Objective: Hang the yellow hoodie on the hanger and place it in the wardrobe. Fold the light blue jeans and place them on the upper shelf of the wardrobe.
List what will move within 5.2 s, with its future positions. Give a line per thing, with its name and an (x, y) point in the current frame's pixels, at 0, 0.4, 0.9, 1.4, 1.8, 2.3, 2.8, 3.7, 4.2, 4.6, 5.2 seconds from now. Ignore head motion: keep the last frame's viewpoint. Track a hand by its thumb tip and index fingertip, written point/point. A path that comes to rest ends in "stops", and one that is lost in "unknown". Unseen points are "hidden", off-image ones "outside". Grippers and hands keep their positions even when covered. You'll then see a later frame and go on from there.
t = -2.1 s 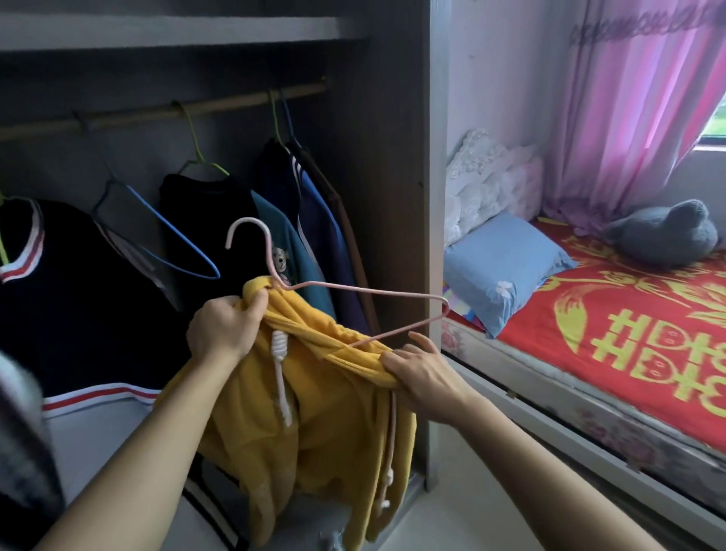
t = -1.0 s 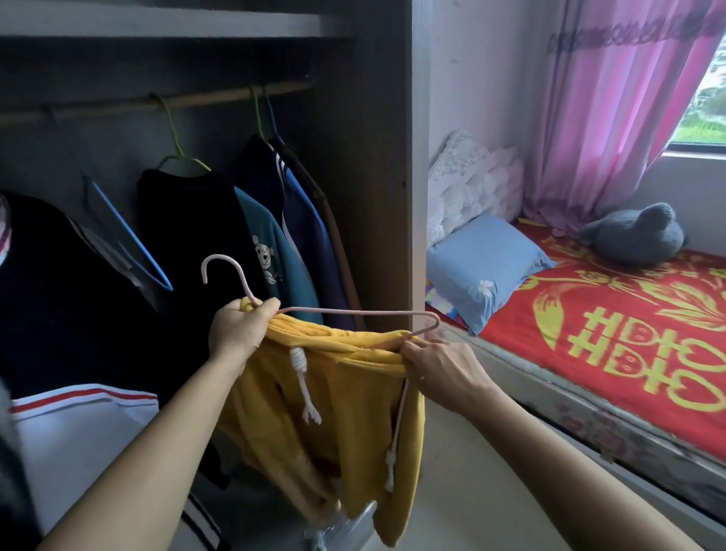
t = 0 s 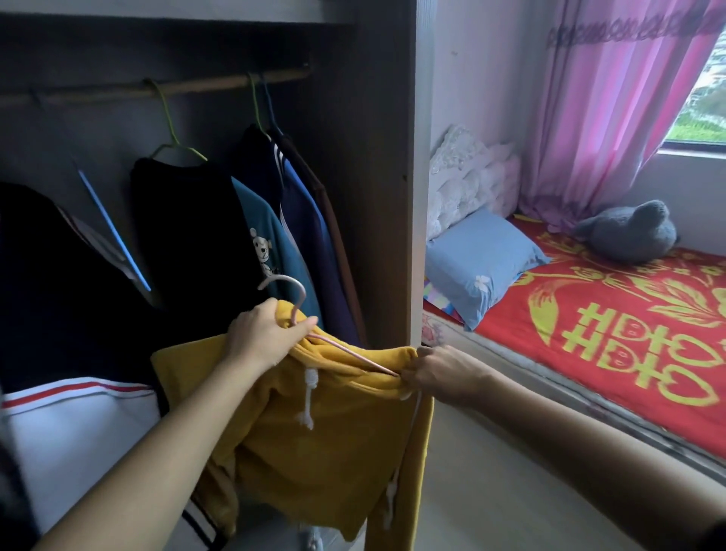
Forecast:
yellow hoodie: (318, 432) (329, 412) (359, 419) (371, 396) (341, 394) (243, 338) (214, 286) (212, 321) (212, 321) hidden hidden
pink clothes hanger: (304, 329) (332, 332) (374, 329) (342, 298) (275, 278) (131, 183) (104, 139) (96, 154) hidden hidden hidden
left hand: (312, 313)/(284, 323) (344, 338)/(321, 342) (279, 297)/(267, 306) (278, 310)/(291, 321) (219, 284)/(232, 306) (98, 222)/(61, 185) (45, 161)/outside (197, 344)/(177, 315) (399, 394)/(382, 365) (610, 371)/(591, 333) outside
right hand: (405, 385)/(402, 374) (365, 377)/(358, 340) (397, 344)/(396, 333) (362, 296)/(368, 298) (298, 276)/(292, 288) (165, 187)/(153, 201) (118, 152)/(116, 160) (240, 300)/(243, 263) (465, 402)/(477, 367) (641, 415)/(671, 382) outside

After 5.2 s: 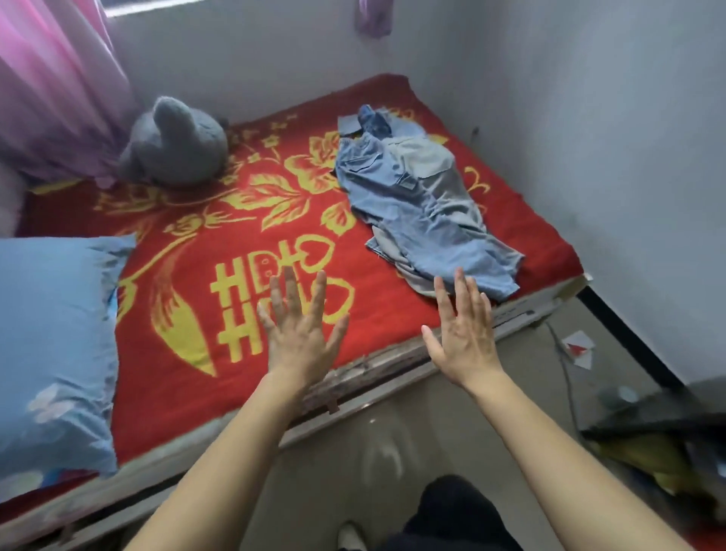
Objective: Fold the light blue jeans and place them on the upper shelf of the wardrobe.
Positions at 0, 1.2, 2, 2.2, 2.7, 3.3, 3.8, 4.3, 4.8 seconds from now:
light blue cargo jeans: (420, 222) (408, 232) (362, 269) (344, 291) (328, 294) (339, 299) (340, 296) (348, 254) (362, 107)
left hand: (344, 314)/(315, 271) (392, 222)/(384, 226) (344, 293)/(343, 290) (313, 329)/(311, 325) (286, 254)/(283, 250) (358, 272)/(353, 264) (312, 258)/(298, 258) (274, 208)/(266, 212) outside
right hand: (424, 332)/(442, 279) (407, 212)/(421, 202) (371, 278)/(376, 270) (349, 303)/(358, 302) (339, 234)/(347, 226) (342, 299)/(338, 299) (356, 302)/(347, 294) (373, 191)/(366, 195) outside

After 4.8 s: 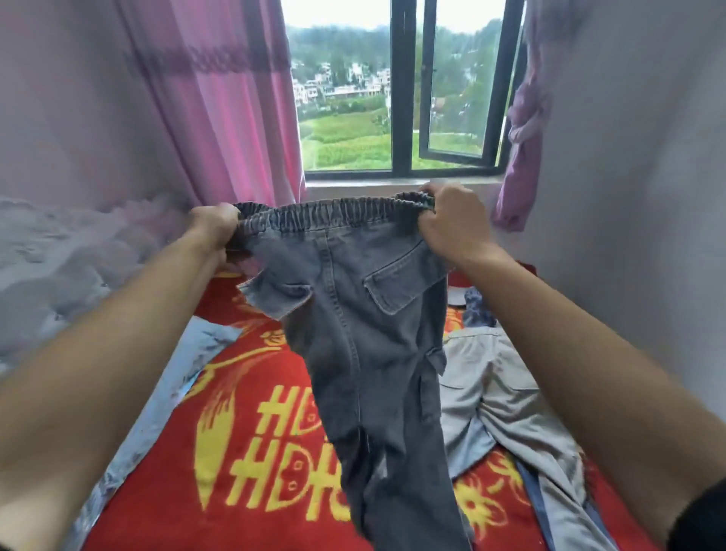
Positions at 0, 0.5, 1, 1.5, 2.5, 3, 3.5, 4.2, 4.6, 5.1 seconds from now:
light blue cargo jeans: (374, 352) (370, 304) (305, 244) (295, 160) (314, 464) (252, 385) (185, 268) (277, 252) (260, 195) (275, 379)
left hand: (235, 221)/(252, 219) (231, 159)/(229, 134) (244, 147)/(251, 116) (227, 98)/(225, 75) outside/(221, 548) (176, 354)/(188, 339) (83, 154)/(79, 121) (220, 158)/(221, 148) (185, 132)/(186, 118) (207, 438)/(218, 432)
right hand: (432, 213)/(422, 196) (445, 142)/(428, 114) (378, 130)/(369, 117) (373, 90)/(365, 65) outside/(366, 545) (341, 373)/(345, 343) (291, 145)/(293, 96) (358, 166)/(355, 147) (340, 155)/(337, 124) (329, 439)/(326, 423)

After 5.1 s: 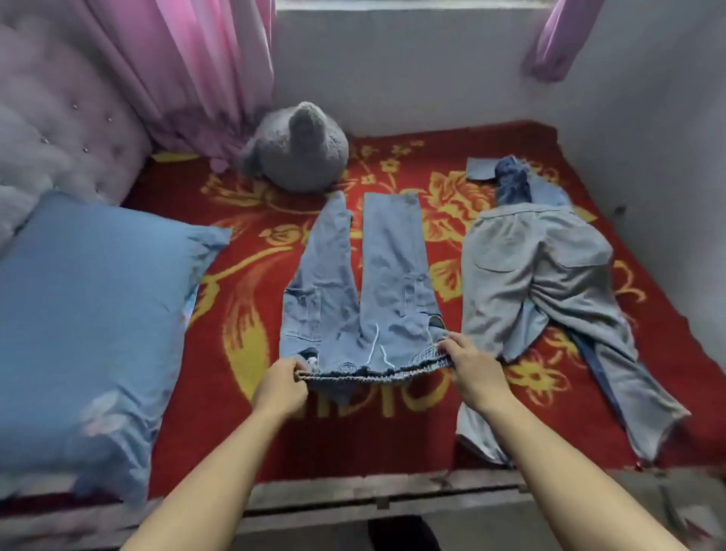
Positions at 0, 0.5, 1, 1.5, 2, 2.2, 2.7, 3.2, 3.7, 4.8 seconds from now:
light blue cargo jeans: (363, 301) (360, 347) (366, 382) (369, 389) (372, 391) (372, 383) (364, 379) (359, 375) (406, 379) (415, 362)
left hand: (296, 383)/(310, 375) (296, 496)/(306, 473) (329, 495)/(320, 469) (329, 505)/(328, 499) (298, 387)/(285, 393) (297, 382)/(285, 399) (285, 361)/(278, 384) (293, 352)/(291, 351) (420, 324)/(413, 328) (399, 363)/(395, 347)
right hand: (454, 362)/(438, 344) (446, 486)/(436, 467) (439, 477)/(438, 470) (437, 477)/(442, 481) (451, 379)/(461, 382) (441, 383)/(461, 376) (298, 441)/(308, 437) (295, 452)/(300, 450) (441, 434)/(440, 443) (448, 389)/(451, 368)

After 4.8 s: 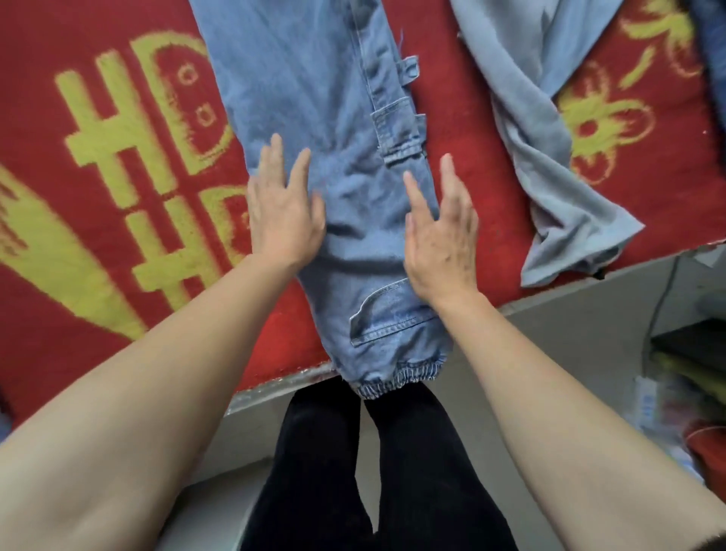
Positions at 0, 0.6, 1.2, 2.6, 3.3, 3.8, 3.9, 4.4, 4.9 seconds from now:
light blue cargo jeans: (346, 182) (309, 130) (307, 69) outside (286, 3) outside outside (298, 43) (321, 115)
left hand: (315, 194)/(301, 159) (251, 112)/(227, 61) (234, 6)/outside (229, 9)/outside (235, 5)/outside (233, 2)/outside (233, 1)/outside outside (228, 14)/(228, 32)
right hand: (419, 219)/(421, 173) (341, 85)/(336, 69) outside outside outside outside outside outside (357, 25)/outside

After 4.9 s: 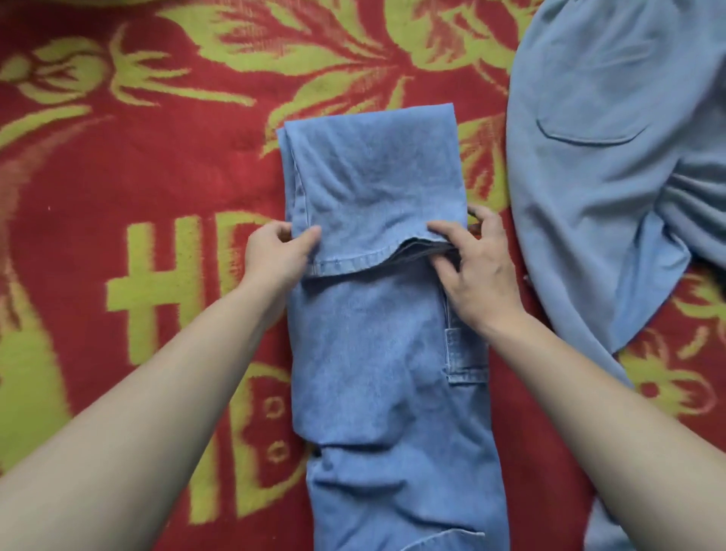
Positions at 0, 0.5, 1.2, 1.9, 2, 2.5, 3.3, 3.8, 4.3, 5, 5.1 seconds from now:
light blue cargo jeans: (383, 324) (385, 347) (381, 318) (404, 416) (410, 456) (398, 440) (383, 366) (387, 408) (402, 540) (396, 515) (392, 488)
left hand: (320, 222)/(314, 234) (306, 262)/(302, 268) (325, 174)/(311, 184) (304, 296)/(295, 258) (308, 386)/(304, 353) (303, 413)/(317, 431) (320, 280)/(305, 277) (297, 346)/(299, 304) outside outside outside/(394, 515)
right hand: (437, 256)/(433, 226) (433, 298)/(432, 263) (413, 162)/(418, 174) (502, 266)/(513, 219) (519, 344)/(514, 306) (491, 407)/(499, 409) (422, 264)/(482, 239) (482, 343)/(474, 291) outside outside outside/(428, 526)

